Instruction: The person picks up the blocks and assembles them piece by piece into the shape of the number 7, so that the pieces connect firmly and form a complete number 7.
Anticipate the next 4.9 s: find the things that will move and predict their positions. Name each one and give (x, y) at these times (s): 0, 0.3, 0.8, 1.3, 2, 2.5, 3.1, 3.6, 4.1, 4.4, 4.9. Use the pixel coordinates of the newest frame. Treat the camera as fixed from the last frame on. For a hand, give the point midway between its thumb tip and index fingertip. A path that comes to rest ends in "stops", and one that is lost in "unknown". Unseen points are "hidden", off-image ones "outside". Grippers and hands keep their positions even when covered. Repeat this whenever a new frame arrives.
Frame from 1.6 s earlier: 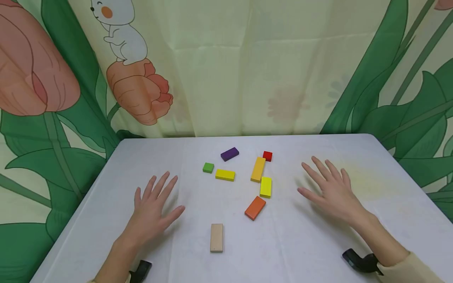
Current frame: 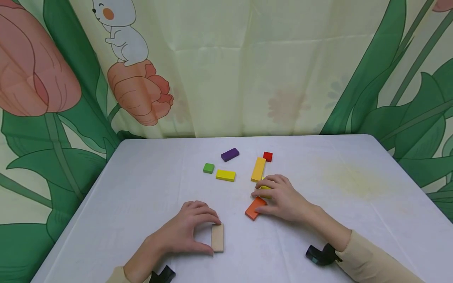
natural wood block: (217, 237) (218, 238) (223, 233) (228, 226) (233, 224) (233, 223) (234, 223) (237, 222) stops
dark orange block: (256, 208) (255, 207) (250, 203) (245, 199) (242, 197) stops
left hand: (221, 240) (221, 240) (227, 235) (232, 228) (235, 225) (233, 228) (235, 230) (237, 229) stops
right hand: (256, 205) (255, 205) (250, 200) (245, 197) (241, 194) (244, 192) (242, 194) stops

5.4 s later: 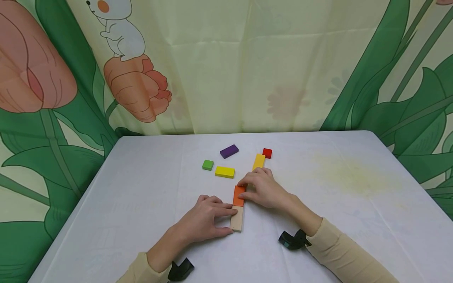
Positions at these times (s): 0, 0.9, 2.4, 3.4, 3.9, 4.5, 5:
bright yellow block: hidden hidden (265, 184) (265, 183) (258, 176) (242, 174) (243, 175)
right hand: (240, 193) (241, 198) (266, 186) (267, 186) (260, 180) (244, 177) (244, 175)

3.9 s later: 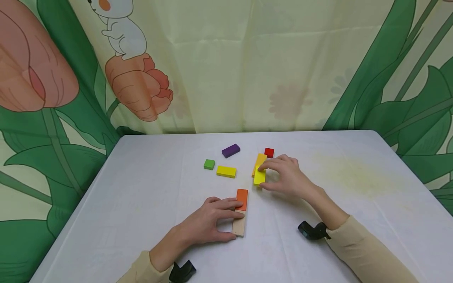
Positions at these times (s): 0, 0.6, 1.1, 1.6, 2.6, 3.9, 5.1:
bright yellow block: (260, 175) (244, 174) (245, 175) (244, 175) (244, 180) (247, 184) (246, 184)
long amber block: (260, 161) (260, 161) (260, 161) (260, 161) (260, 161) (260, 161) (254, 168)
right hand: (262, 180) (245, 177) (245, 175) (245, 172) (243, 178) (247, 181) (259, 162)

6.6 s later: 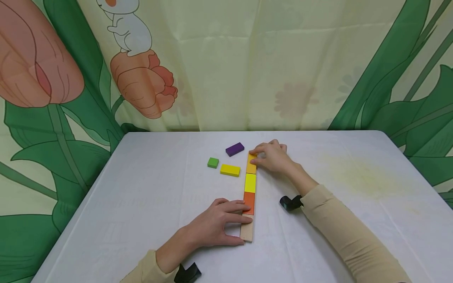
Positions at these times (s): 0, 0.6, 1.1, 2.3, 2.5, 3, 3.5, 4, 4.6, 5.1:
right hand: (253, 158) (253, 158) (253, 158) (256, 162) (257, 163) (256, 162) (264, 154) (274, 150) (276, 151) (268, 150)

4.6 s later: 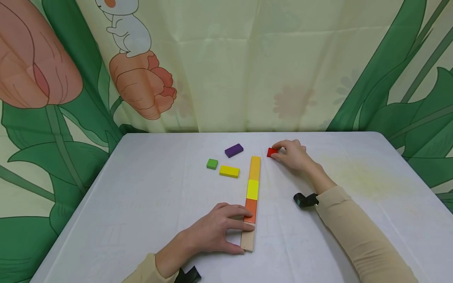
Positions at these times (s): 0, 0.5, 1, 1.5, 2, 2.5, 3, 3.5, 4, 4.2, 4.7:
small red block: (272, 153) (265, 150) (263, 150) (260, 151) (257, 151) stops
right hand: (275, 152) (268, 151) (266, 150) (263, 149) stops

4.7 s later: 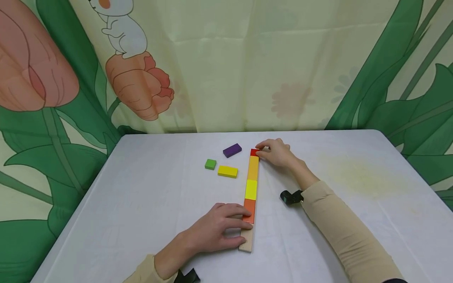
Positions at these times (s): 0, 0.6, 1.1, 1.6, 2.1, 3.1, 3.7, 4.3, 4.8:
purple block: (232, 150) (232, 150) (232, 150) (232, 150) (232, 150) (233, 150) (237, 152) (241, 153) (242, 153)
left hand: (252, 236) (250, 226) (245, 206) (240, 181) (237, 157) (236, 151) (239, 153) (244, 153) (245, 153)

